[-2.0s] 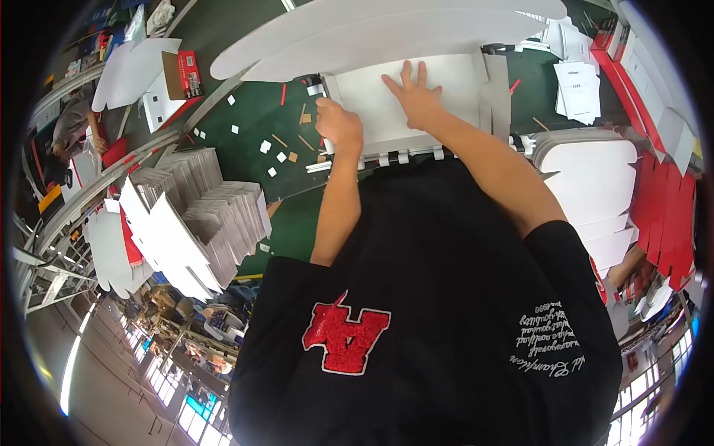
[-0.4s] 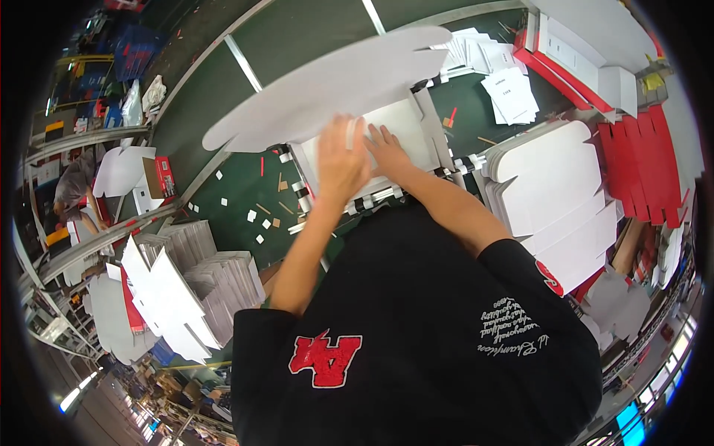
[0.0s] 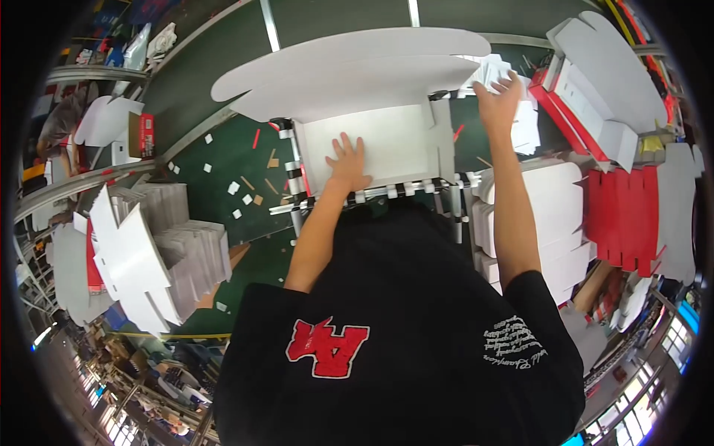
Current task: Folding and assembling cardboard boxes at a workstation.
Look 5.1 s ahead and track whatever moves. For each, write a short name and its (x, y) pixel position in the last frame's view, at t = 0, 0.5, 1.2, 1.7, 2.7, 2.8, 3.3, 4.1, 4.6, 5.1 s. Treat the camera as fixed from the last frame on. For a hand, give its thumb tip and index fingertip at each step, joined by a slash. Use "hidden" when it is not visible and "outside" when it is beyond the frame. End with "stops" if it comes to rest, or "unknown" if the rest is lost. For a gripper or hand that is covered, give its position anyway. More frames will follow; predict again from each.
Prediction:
red and white cardboard box with lid: (366, 123) (365, 122) (362, 118) (373, 140) (374, 133) (378, 130) (373, 121) (370, 123) (361, 129) (357, 132)
left hand: (371, 179)/(359, 138) (377, 179)/(363, 138) (424, 168)/(418, 139) (417, 101)/(413, 97) (473, 70)/(434, 80) (478, 67)/(436, 75) (431, 159)/(427, 131) (438, 151)/(434, 117) (409, 134)/(397, 116) (311, 166)/(307, 168)
right hand: (470, 85)/(484, 75) (458, 93)/(463, 88) (448, 141)/(443, 128) (437, 142)/(440, 131) (423, 148)/(439, 125) (423, 149)/(439, 126) (438, 115)/(458, 96) (451, 100)/(454, 94) (417, 137)/(436, 137) (431, 131)/(442, 126)

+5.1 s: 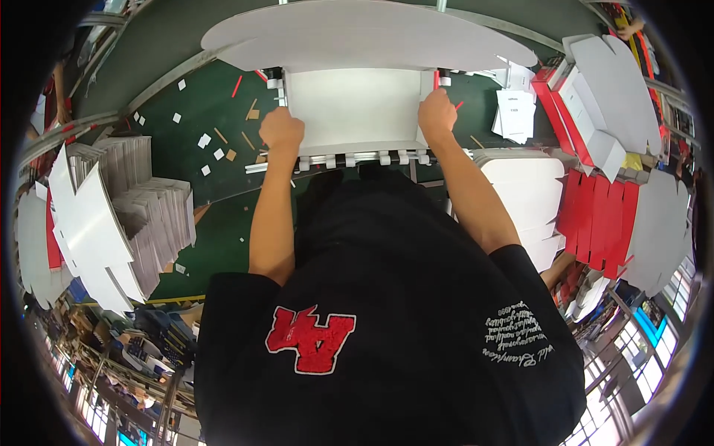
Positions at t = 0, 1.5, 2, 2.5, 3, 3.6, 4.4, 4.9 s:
red and white cardboard box with lid: (359, 89) (283, 184) stops
white cardboard insert with two square holes: (89, 229) (84, 276) (89, 305) (89, 274) (197, 240) (434, 162) (441, 176) (429, 146)
left hand: (292, 120)/(287, 122) (131, 204)/(106, 231) (127, 245)/(124, 247) (170, 294)/(148, 305) (118, 254)/(118, 235) (304, 178)/(286, 180) (349, 224)/(356, 179) (347, 180)/(331, 137)
right hand: (426, 100)/(438, 98) (398, 122)/(413, 97) (239, 193)/(241, 174) (176, 161)/(178, 124) (448, 157)/(444, 122) (540, 172)/(599, 177) (523, 166)/(534, 88) (515, 126)/(577, 86)

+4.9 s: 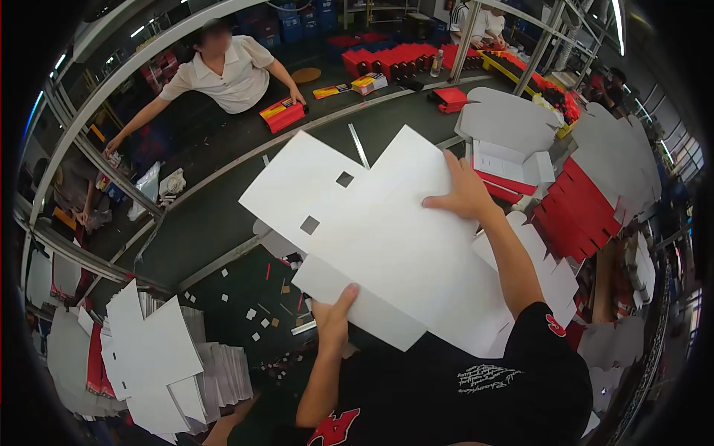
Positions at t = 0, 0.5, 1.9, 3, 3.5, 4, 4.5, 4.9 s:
white cardboard insert with two square holes: (385, 240) (378, 258) (359, 271) (358, 269) (355, 274) stops
left hand: (356, 286)/(340, 271) (339, 304)/(319, 285) (367, 294)/(370, 295) (357, 287)/(354, 290) (318, 275)/(290, 275) (334, 266)/(310, 276) (327, 275)/(311, 275) (332, 278)/(301, 269)
right hand: (431, 206)/(450, 155) (434, 221)/(428, 222) (371, 237)/(359, 234) (352, 244)/(344, 242) (351, 248)/(347, 247) (353, 245)/(351, 243) stops

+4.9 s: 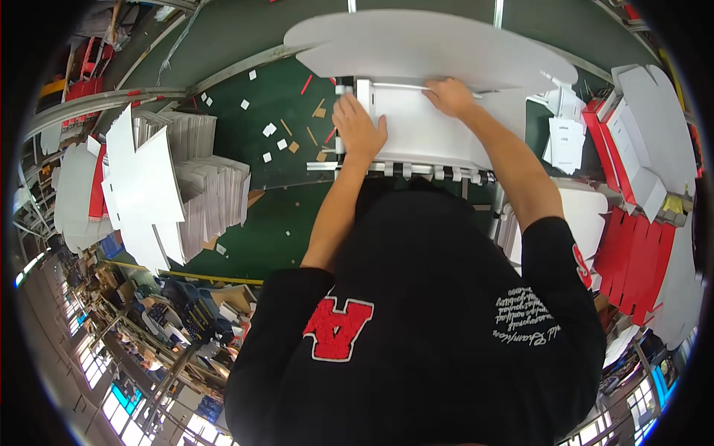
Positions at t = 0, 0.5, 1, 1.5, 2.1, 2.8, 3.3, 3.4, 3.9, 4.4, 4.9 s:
white cardboard insert with two square holes: (418, 128) (421, 128) (409, 124) (423, 119) (415, 120) (409, 117) (414, 120) (414, 124) (418, 118) (420, 120) (407, 119)
left hand: (383, 115)/(349, 92) (371, 115)/(352, 99) (368, 115)/(346, 101) (365, 117)/(346, 98) (360, 116)/(356, 113) (368, 115)/(340, 107) (371, 116)/(353, 115) (374, 115)/(356, 113) (369, 121)/(357, 111) (373, 117)/(343, 103) (364, 121)/(348, 112)
right hand: (427, 89)/(431, 88) (428, 92)/(430, 90) (417, 93)/(419, 87) (502, 121)/(517, 122) (466, 128)/(478, 101) (419, 141)/(431, 123) (417, 92)/(428, 82) (415, 93)/(429, 81) (435, 153)/(444, 144) (463, 164)/(451, 170) (551, 147)/(578, 152)

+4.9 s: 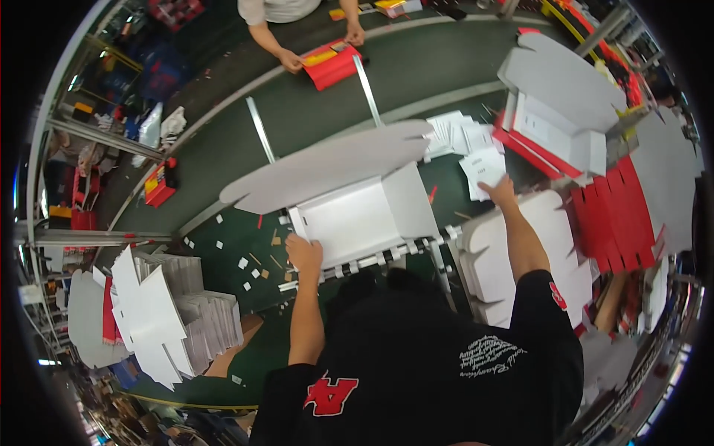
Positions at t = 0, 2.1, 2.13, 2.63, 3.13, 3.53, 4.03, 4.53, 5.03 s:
white instruction booklet: (483, 172) (372, 209) (370, 212) (358, 232) (369, 226) (365, 225) (367, 224) (346, 219) (344, 224)
left hand: (315, 239)/(300, 237) (383, 231)/(385, 219) (384, 228)/(387, 218) (370, 238)/(373, 232) (377, 248)/(375, 250) (376, 253)/(372, 251) (369, 244)/(365, 241) (354, 238)/(348, 237) (358, 233)/(340, 230)
right hand: (484, 185)/(512, 172) (421, 237)/(401, 215) (414, 243)/(395, 222) (411, 233)/(410, 228) (412, 239)/(413, 237) (414, 236)/(411, 233) (410, 245)/(410, 245) (444, 217)/(443, 215) (475, 189)/(489, 173)

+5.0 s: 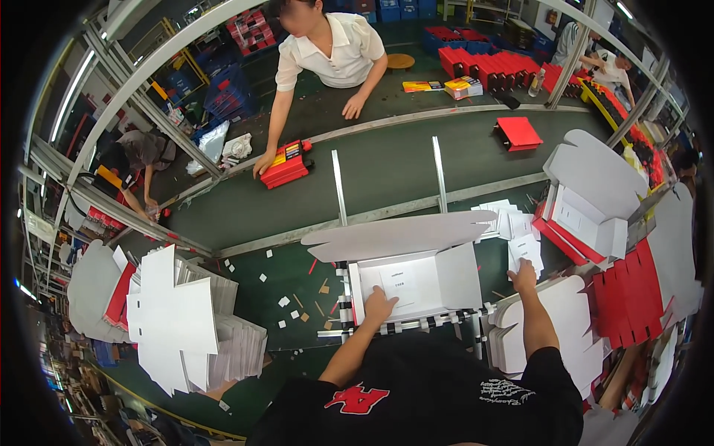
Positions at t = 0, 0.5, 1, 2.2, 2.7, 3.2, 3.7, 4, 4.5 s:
white paper card: (524, 252) (525, 251) (544, 244) (378, 253) (413, 290) (395, 279) (419, 290) hidden hidden
left hand: (400, 298)/(383, 292) (400, 297)/(381, 291) (398, 300)/(387, 294) (252, 247)/(266, 232) (401, 308)/(398, 312) (390, 294)/(388, 298) (413, 303)/(411, 303) (364, 295)/(357, 294) (368, 296)/(362, 294)
right hand: (509, 272)/(524, 258) (518, 266)/(522, 265) (558, 253)/(560, 249) (407, 274)/(403, 257) (443, 301)/(441, 297) (419, 298)/(425, 284) (435, 301)/(435, 293) (460, 290)/(487, 270) (477, 284)/(493, 272)

